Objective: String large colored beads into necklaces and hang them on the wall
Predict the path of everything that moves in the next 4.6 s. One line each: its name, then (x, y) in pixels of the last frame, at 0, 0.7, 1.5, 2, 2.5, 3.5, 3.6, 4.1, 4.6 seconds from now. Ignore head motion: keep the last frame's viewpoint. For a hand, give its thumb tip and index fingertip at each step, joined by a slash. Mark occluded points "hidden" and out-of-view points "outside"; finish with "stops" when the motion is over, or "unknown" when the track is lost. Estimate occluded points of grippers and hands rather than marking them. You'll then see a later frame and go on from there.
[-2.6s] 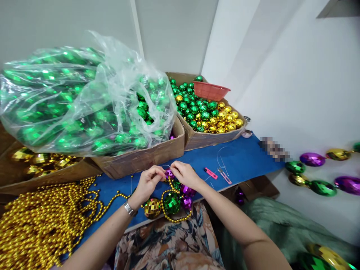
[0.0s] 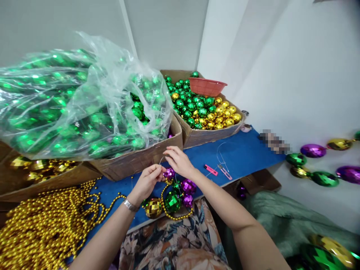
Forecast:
necklace of large purple, green and gold beads: (172, 196) (172, 196) (171, 196) (171, 195) (171, 197) (173, 192) (173, 190) (183, 184) (184, 180)
left hand: (162, 167)/(166, 171) (160, 167)/(164, 169) (157, 170)/(158, 175) (153, 165)/(152, 171) (151, 173)/(150, 179) (175, 170)/(179, 158) (175, 168)/(179, 155) (177, 172)/(185, 166) (181, 164)/(184, 159)
right hand: (167, 158)/(163, 158) (165, 175)/(162, 172) (183, 159)/(183, 161) (186, 155)/(188, 159) (176, 161)/(178, 165) (176, 147)/(176, 152) (181, 141)/(180, 147) (194, 136)/(194, 141) (224, 156)/(223, 155)

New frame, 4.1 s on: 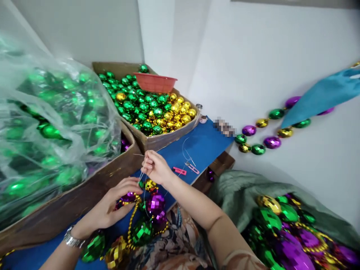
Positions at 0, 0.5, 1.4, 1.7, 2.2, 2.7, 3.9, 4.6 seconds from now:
necklace of large purple, green and gold beads: (139, 221) (145, 209) (144, 209) (145, 209) (143, 209) (139, 208) (139, 209) (144, 209)
pink thread snips: (192, 168) (192, 168) (188, 167) (192, 167) (190, 165) (167, 176) (167, 184) (181, 181)
left hand: (133, 204)/(142, 193) (138, 188)/(141, 180) (136, 188)/(136, 177) (136, 188)/(136, 177) (137, 187)/(137, 177) (141, 188)/(142, 176) (140, 188)/(140, 172) (141, 187)/(137, 168)
right hand: (145, 151)/(147, 156) (188, 155)/(187, 154) (186, 170)/(187, 169) (192, 161)/(193, 160) (190, 166)/(193, 165) (169, 175)/(165, 174) (167, 185)/(165, 183) (190, 163)/(191, 163)

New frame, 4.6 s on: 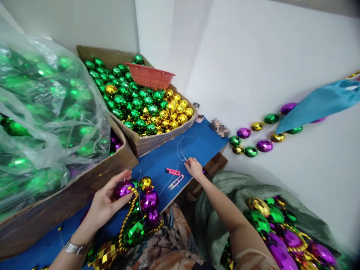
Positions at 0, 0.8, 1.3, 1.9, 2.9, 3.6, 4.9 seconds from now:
necklace of large purple, green and gold beads: (135, 218) (134, 216) (127, 220) (110, 229) (104, 240) hidden hidden
bright pink lighter: (173, 172) (174, 172) (179, 171) (150, 177) (147, 177) (160, 178) hidden
left hand: (132, 193)/(128, 171) (132, 193)/(128, 172) (133, 194)/(129, 172) (134, 195)/(133, 173) (136, 197)/(135, 174) (107, 203)/(83, 156) unknown
right hand: (184, 164)/(186, 164) (179, 173)/(182, 171) (182, 174)/(181, 170) (146, 184)/(143, 180) (136, 184)/(141, 180) (157, 186)/(151, 182) unknown

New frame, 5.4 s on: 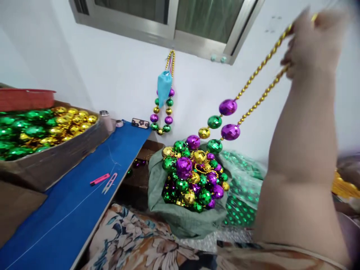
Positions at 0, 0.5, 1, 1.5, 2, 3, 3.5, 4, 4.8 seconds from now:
necklace of large purple, green and gold beads: hidden (215, 161) (201, 166) (190, 161) hidden hidden hidden hidden hidden
green woven sack of necklaces: (188, 191) (188, 191) (188, 186) (190, 181) (187, 179) (187, 178) (193, 180) (165, 160) (165, 160)
thin white thread: (62, 219) (62, 219) (62, 219) (62, 219) (62, 219) (62, 219) (62, 219) (62, 219) (61, 228)

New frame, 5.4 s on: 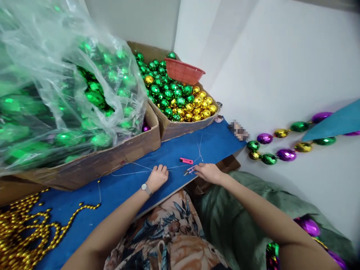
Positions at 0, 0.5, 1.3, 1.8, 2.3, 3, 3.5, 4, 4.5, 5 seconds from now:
thin white thread: (151, 170) (152, 170) (153, 172) (153, 172) (153, 172) hidden hidden hidden hidden (145, 188)
long metal needle: (200, 153) (199, 147) (201, 153) (216, 149) hidden hidden hidden hidden hidden hidden
left hand: (164, 174)/(166, 176) (146, 179)/(146, 180) (118, 191)/(115, 190) (108, 195)/(105, 193) (113, 230)/(117, 233) (88, 258)/(104, 246) outside/(101, 253) (90, 264)/(100, 255) (63, 242)/(71, 240) (88, 219)/(91, 223)
right hand: (196, 173)/(195, 172) (198, 155)/(196, 155) (202, 161)/(205, 160) (223, 157)/(220, 152) (155, 164)/(154, 162) (97, 185)/(110, 181) (102, 191)/(102, 186) (105, 206)/(109, 193) (96, 235)/(93, 237) (98, 200)/(93, 196)

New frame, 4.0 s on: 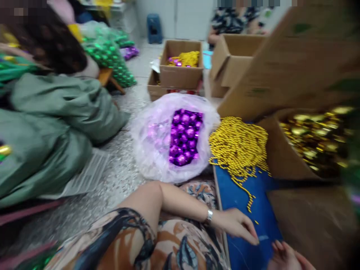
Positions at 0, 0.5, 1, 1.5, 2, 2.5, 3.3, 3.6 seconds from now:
thin white thread: hidden hidden (249, 252) (252, 262) outside outside outside (259, 246)
strand of small gold beads: (249, 195) (249, 195) (249, 195) (249, 195) (247, 187) (247, 190) (247, 192) (251, 196)
left hand: (266, 250)/(254, 242) (321, 264)/(302, 252) (315, 268)/(290, 250) (310, 264)/(290, 251) (306, 264)/(289, 254) (304, 269)/(284, 258) (299, 261)/(286, 258) (305, 265)/(293, 260)
right hand: (283, 246)/(292, 249) outside/(287, 259) outside outside (290, 260)/(282, 251) (307, 268)/(296, 257) outside/(301, 269) outside

